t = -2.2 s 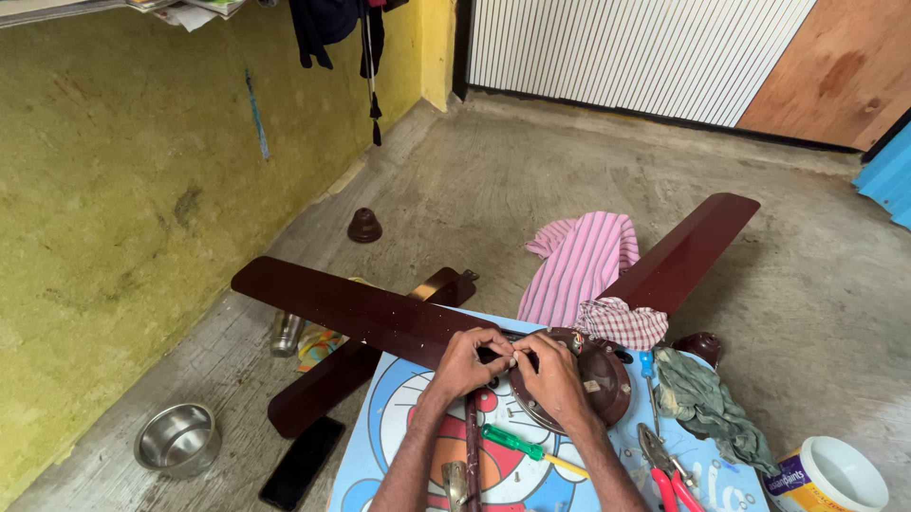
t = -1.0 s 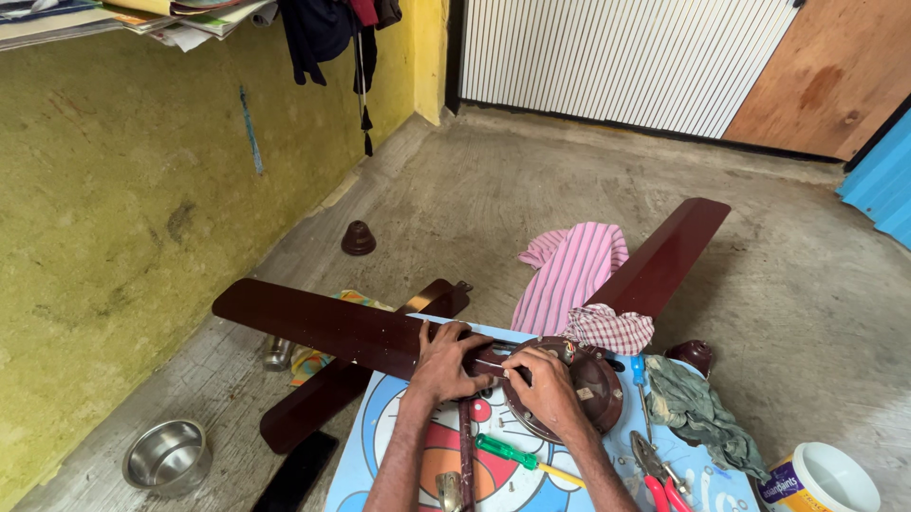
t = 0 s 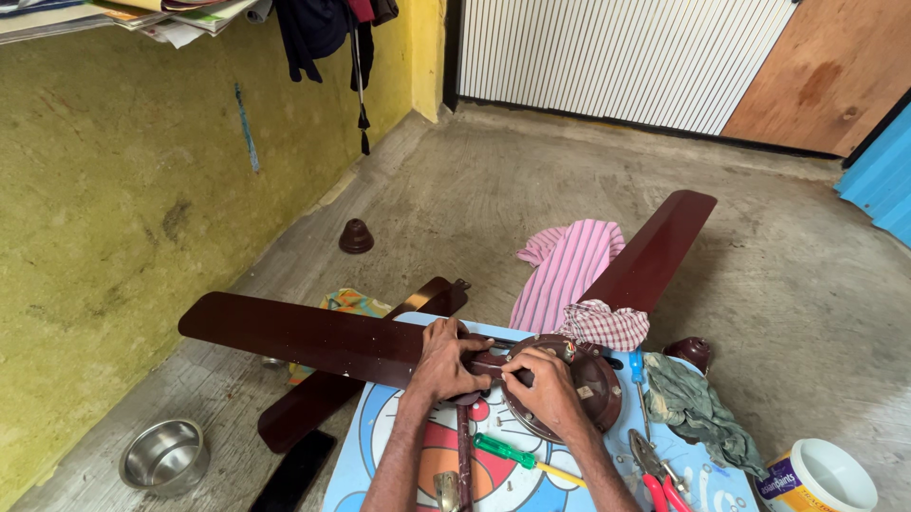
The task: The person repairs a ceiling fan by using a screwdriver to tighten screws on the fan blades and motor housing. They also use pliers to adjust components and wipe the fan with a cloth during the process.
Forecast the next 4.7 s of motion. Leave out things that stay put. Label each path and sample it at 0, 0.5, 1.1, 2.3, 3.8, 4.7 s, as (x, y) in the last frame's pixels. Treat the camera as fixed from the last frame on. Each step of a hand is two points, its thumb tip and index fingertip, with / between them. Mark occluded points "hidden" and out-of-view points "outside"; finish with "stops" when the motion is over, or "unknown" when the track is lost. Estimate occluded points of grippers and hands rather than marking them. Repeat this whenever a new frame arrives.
maroon fan blade: (327, 341) (327, 335) (331, 334) (349, 314) (349, 304) (352, 301)
left hand: (484, 386)/(487, 343) (485, 385)/(492, 348) (488, 385)/(495, 353) (345, 329)/(329, 321) (348, 321)/(342, 315) (352, 318)/(348, 312)

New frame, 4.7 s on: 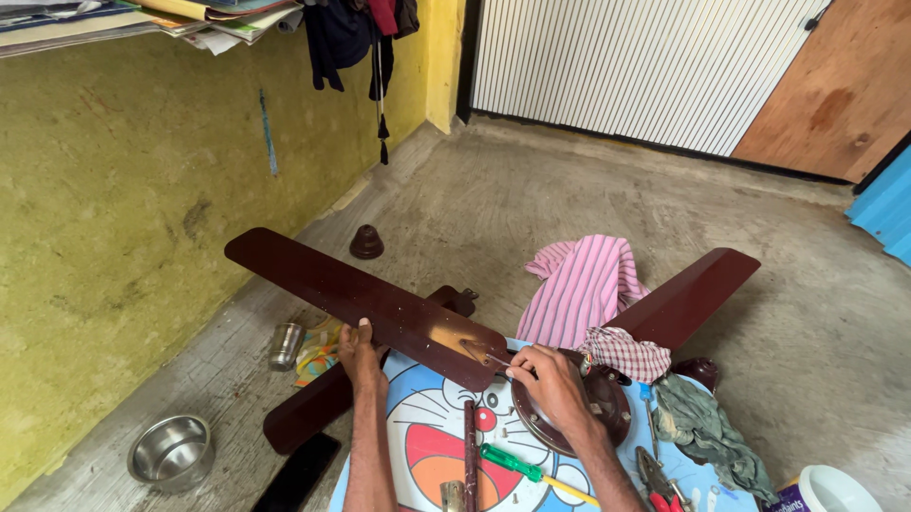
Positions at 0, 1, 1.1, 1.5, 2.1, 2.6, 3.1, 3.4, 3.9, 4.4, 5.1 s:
left hand: (366, 321)/(363, 315) (366, 322)/(362, 314) (365, 322)/(362, 315) (366, 322)/(364, 314) (366, 325)/(358, 313) (369, 324)/(358, 314) (363, 322)/(357, 306) (361, 320)/(355, 302) (366, 316)/(352, 299) (365, 318)/(357, 297) (364, 318)/(367, 302)

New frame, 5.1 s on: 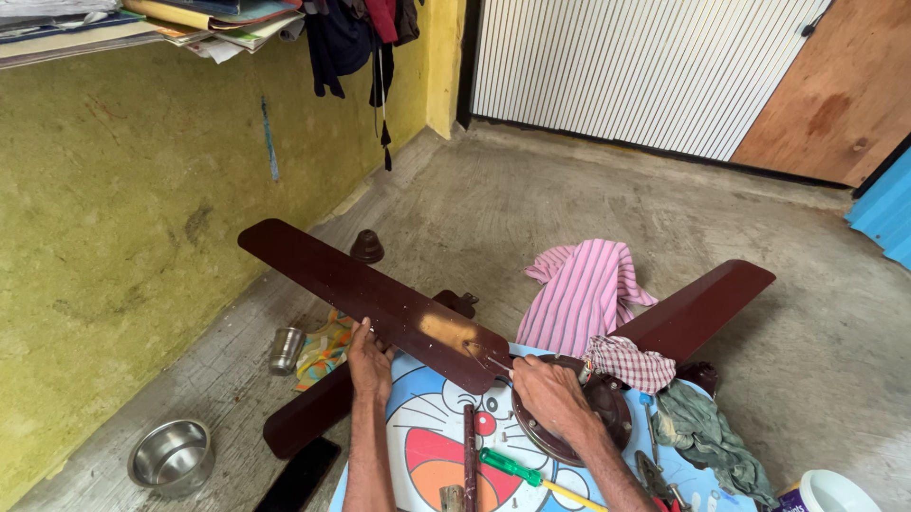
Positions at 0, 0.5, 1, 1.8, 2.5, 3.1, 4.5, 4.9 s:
right hand: (516, 373)/(523, 378) (517, 376)/(520, 368) (525, 384)/(513, 359) (517, 379)/(517, 356) (517, 358)/(524, 358) (516, 361)/(531, 357) (514, 380)/(521, 376) (514, 379)/(525, 372)

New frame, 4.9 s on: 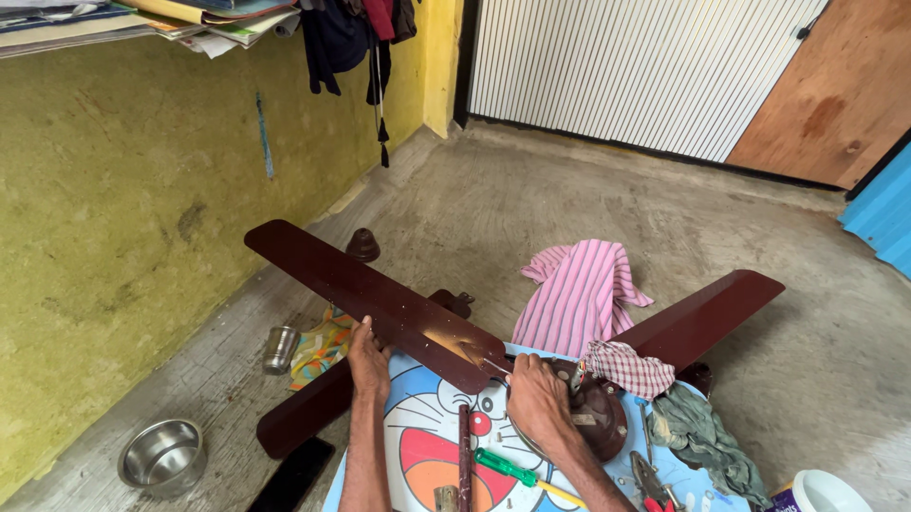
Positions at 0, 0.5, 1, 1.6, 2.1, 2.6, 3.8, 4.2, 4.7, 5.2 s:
maroon fan blade: (374, 303) (370, 307) (375, 312) (377, 313) (376, 310) (377, 310) (365, 319) (363, 331) stops
green-handled screwdriver with yellow shaft: (528, 478) (528, 478) (528, 478) (528, 478) (528, 478) (521, 473) (535, 309) (532, 313) (544, 306) (535, 311)
left hand: (367, 320)/(372, 306) (376, 319)/(351, 308) (383, 320)/(325, 320) (505, 378)/(511, 361) (505, 382)/(514, 368) (503, 382)/(514, 367) (521, 373)/(522, 368) stops
right hand: (510, 378)/(521, 371) (509, 376)/(518, 375) (509, 377)/(517, 375) (549, 371)/(532, 349) (537, 426)/(523, 412) (509, 480)/(500, 446) (537, 294)/(556, 257) (535, 305)/(562, 269) (549, 299)/(573, 259) (542, 304)/(557, 259)

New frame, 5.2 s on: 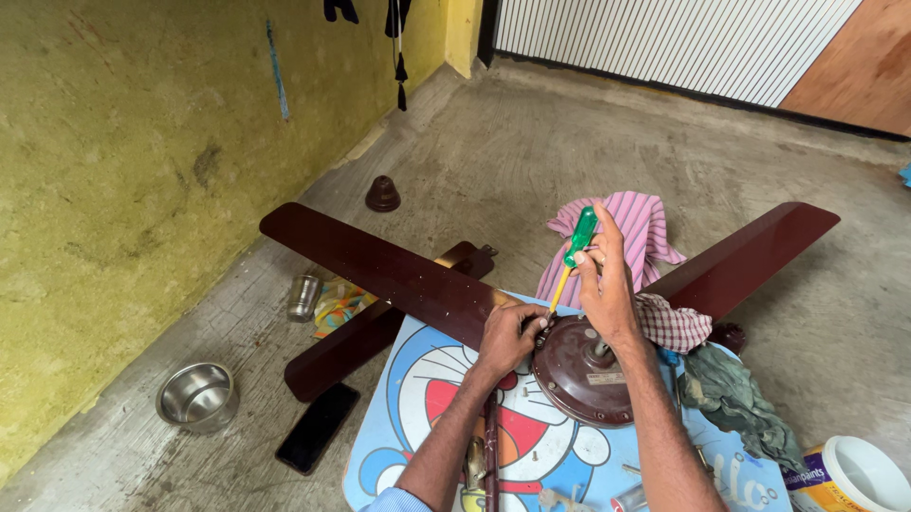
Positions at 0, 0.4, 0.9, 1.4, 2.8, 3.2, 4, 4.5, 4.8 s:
maroon fan blade: (389, 274) (389, 275) (389, 272) (390, 275) (389, 269) (394, 264) (369, 288) (375, 287) (379, 286)
green-handled screwdriver with yellow shaft: (571, 262) (568, 263) (568, 264) (563, 261) (556, 255) (547, 262) (564, 269) (562, 283) (559, 294)
right hand: (579, 255)/(600, 207) (575, 259)/(594, 210) (578, 202)/(573, 205) (579, 186)/(574, 220) (549, 189)/(530, 188) (533, 193)/(538, 226) (564, 201)/(574, 232) (582, 203)/(568, 239) (579, 202)/(562, 236)

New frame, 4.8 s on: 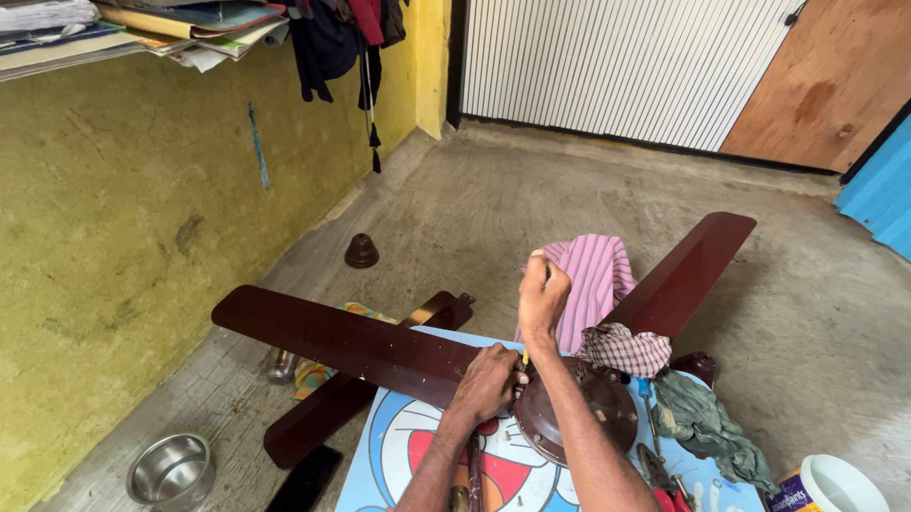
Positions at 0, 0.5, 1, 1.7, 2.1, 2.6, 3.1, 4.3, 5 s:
green-handled screwdriver with yellow shaft: (530, 338) (539, 320) (546, 311) (536, 321) (535, 323) (533, 320) (527, 325) (518, 319) (526, 327)
left hand: (516, 375)/(514, 371) (525, 379)/(517, 375) (527, 388)/(517, 376) (520, 402)/(518, 389) (515, 399)/(520, 391) (523, 402)/(522, 388) (522, 403)/(523, 391) (510, 398)/(513, 392) (511, 399)/(521, 394)
right hand: (539, 251)/(528, 283) (544, 256)/(548, 286) (547, 243)/(553, 274) (537, 253)/(542, 282) (525, 257)/(533, 286) (528, 254)/(531, 277) (514, 266)/(520, 266) (517, 277)/(504, 260) (533, 281)/(519, 271)

